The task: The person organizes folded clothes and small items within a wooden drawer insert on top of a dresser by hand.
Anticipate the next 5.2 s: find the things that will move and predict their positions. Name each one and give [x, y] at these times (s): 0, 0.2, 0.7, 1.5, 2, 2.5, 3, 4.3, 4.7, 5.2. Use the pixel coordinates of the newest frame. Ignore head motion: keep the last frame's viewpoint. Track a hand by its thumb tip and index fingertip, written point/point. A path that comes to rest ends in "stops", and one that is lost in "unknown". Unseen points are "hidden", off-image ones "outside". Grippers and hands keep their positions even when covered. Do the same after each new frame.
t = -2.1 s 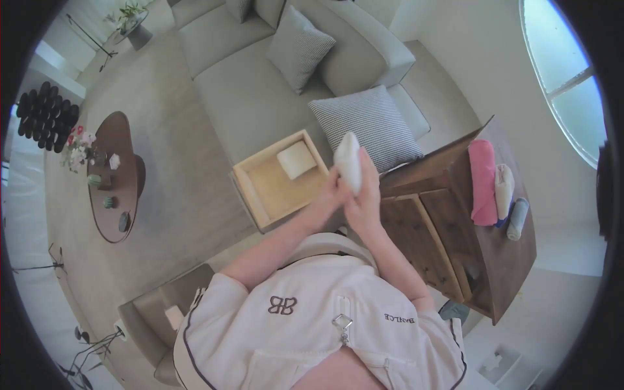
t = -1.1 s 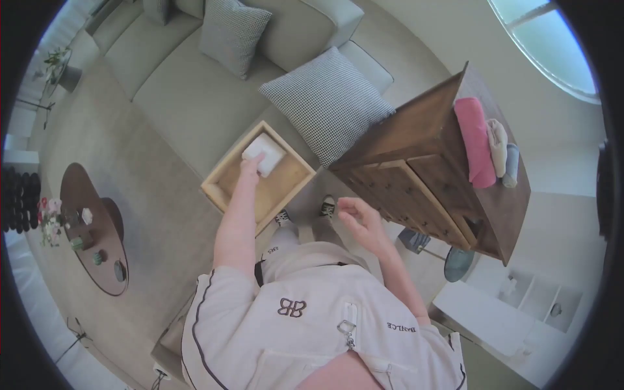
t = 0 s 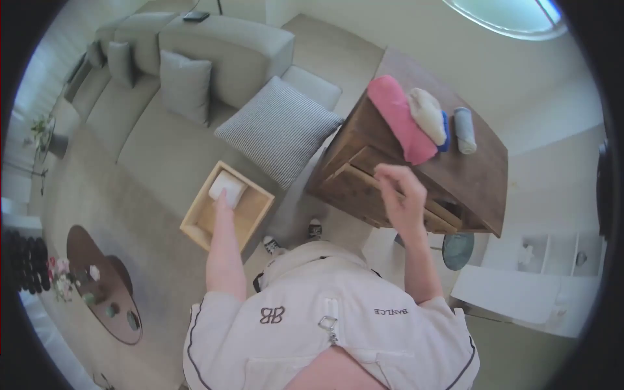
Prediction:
beige folded cloth: [427, 115] [427, 115] [443, 110] [299, 164] [263, 154] [266, 175] [254, 188] [250, 211] [257, 202] [253, 205]
left hand: [224, 186]/[224, 190] [220, 193]/[212, 200] [254, 158]/[245, 150] [291, 167]/[297, 153] [278, 176]/[247, 139] [257, 179]/[250, 166] [225, 179]/[250, 176] [246, 212]/[243, 213] [252, 205]/[248, 207] [249, 208]/[244, 213]
right hand: [388, 174]/[382, 168] [445, 139]/[451, 126] [459, 125]/[455, 114] [314, 155]/[319, 158] [270, 189]/[263, 133] [283, 150]/[265, 157] [270, 184]/[254, 175] [317, 201]/[317, 195] [337, 207]/[337, 200] [346, 200]/[343, 188]

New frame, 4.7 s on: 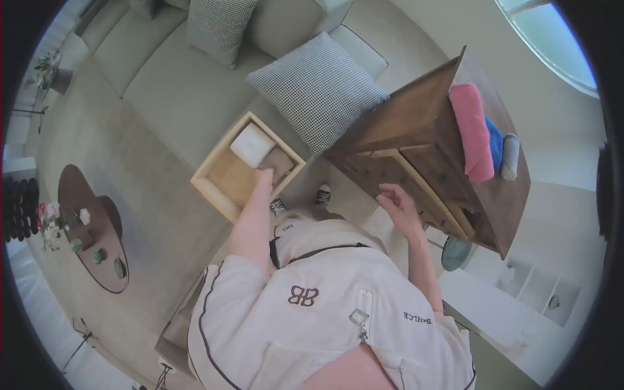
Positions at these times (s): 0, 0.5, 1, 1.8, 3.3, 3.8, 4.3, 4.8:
dark blue folded cloth: [494, 145] [494, 145] [490, 143] [439, 181] [394, 229] [410, 226] [354, 195] [275, 180]
left hand: [273, 167]/[267, 167] [270, 170]/[262, 173] [280, 164]/[279, 162] [429, 168]/[431, 144] [313, 146]/[361, 128] [343, 163]/[335, 122] [316, 161]/[330, 143] [272, 168]/[269, 166]
right hand: [382, 197]/[381, 189] [406, 200]/[403, 185] [495, 171]/[498, 147] [470, 181]/[481, 152] [384, 208]/[373, 167] [385, 182]/[366, 146] [348, 147]/[328, 138] [357, 179]/[347, 179]

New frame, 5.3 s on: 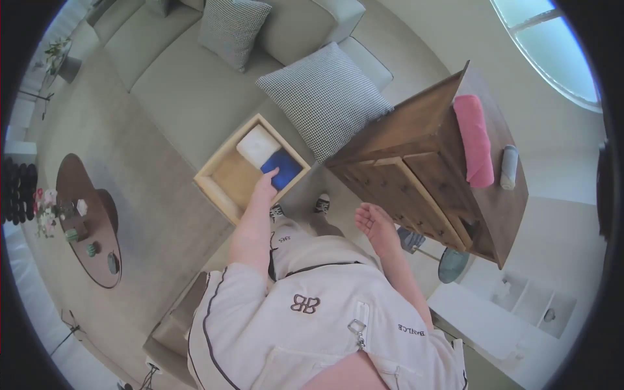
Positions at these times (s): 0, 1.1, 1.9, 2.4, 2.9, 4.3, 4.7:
pink rolled cloth: [474, 140] [468, 132] [436, 159] [411, 159] [378, 173] [343, 149] [332, 149]
left hand: [280, 166]/[279, 164] [294, 157]/[293, 152] [443, 196]/[473, 146] [451, 163]/[442, 134] [437, 161]/[391, 109] [352, 116]/[329, 113] [330, 147]/[339, 134]
right hand: [371, 206]/[363, 205] [482, 159]/[494, 146] [502, 213]/[524, 173] [461, 197]/[453, 146] [399, 229]/[400, 188] [388, 199]/[376, 176] [372, 171]/[340, 178]

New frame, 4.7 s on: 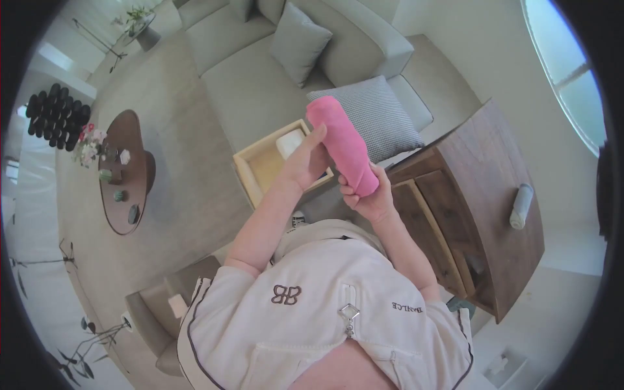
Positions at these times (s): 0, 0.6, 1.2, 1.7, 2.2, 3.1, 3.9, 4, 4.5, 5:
pink rolled cloth: [344, 146] [272, 142] [268, 165] [268, 174] [276, 167] [271, 171] [267, 169] [268, 171] [267, 172] [263, 174]
left hand: [325, 122]/[345, 126] [285, 148]/[273, 134] [273, 159]/[264, 161] [276, 173]/[255, 173] [271, 167]/[261, 166] [273, 167]/[261, 171] [268, 168]/[262, 174] [272, 170]/[260, 174] [272, 172]/[258, 173] [274, 177]/[273, 172]
right hand: [368, 162]/[341, 166] [340, 171]/[331, 180] [351, 183]/[344, 188] [364, 189]/[357, 193] [376, 193]/[371, 197] [366, 194]/[361, 198] [361, 199]/[357, 203] [363, 201]/[358, 204] [365, 208]/[360, 210] [362, 206]/[357, 208]

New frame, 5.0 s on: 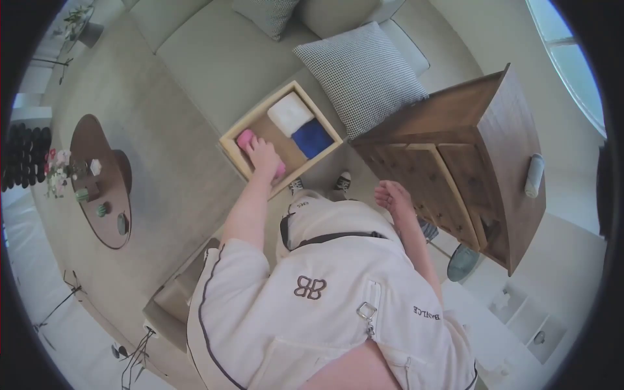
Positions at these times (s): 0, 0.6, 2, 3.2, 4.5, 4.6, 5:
light blue-gray rolled cloth: [533, 175] [533, 175] [463, 140] [350, 141] [332, 156] [331, 156] [324, 154]
left hand: [273, 152]/[269, 147] [270, 156]/[263, 149] [449, 131]/[460, 100] [355, 147]/[342, 137] [312, 143]/[322, 131] [310, 144]/[319, 128] [306, 137]/[311, 131]
right hand: [388, 182]/[381, 183] [433, 169]/[425, 164] [495, 177]/[511, 116] [365, 138]/[353, 125] [340, 166]/[336, 140] [339, 168]/[335, 141] [333, 171]/[328, 142]

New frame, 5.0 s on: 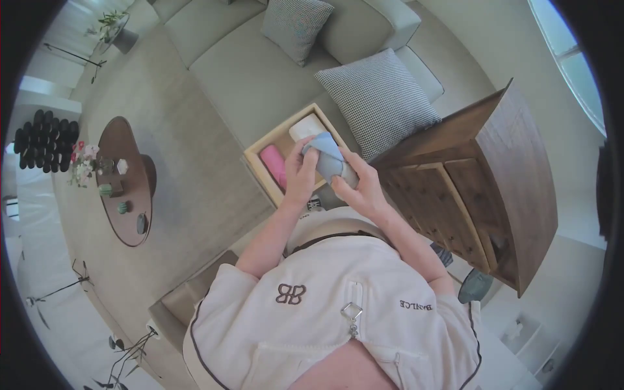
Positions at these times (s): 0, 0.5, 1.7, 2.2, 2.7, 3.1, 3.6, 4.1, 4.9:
light blue-gray rolled cloth: [331, 161] [339, 152] [329, 161] [290, 161] [299, 162] stops
left hand: [316, 147]/[322, 143] [311, 129]/[327, 126] [304, 148]/[319, 156] [296, 163]/[286, 164] [298, 158]/[283, 155] [293, 156]/[286, 149] [299, 157]/[289, 152] [251, 179]/[249, 178] [264, 188]/[261, 190]
right hand: [338, 176]/[334, 151] [348, 163]/[348, 140] [341, 160]/[331, 161] [346, 178]/[343, 180] [381, 196]/[377, 197] [383, 199]/[379, 200] [367, 197]/[364, 199] [343, 193]/[340, 197] [343, 209]/[341, 211]

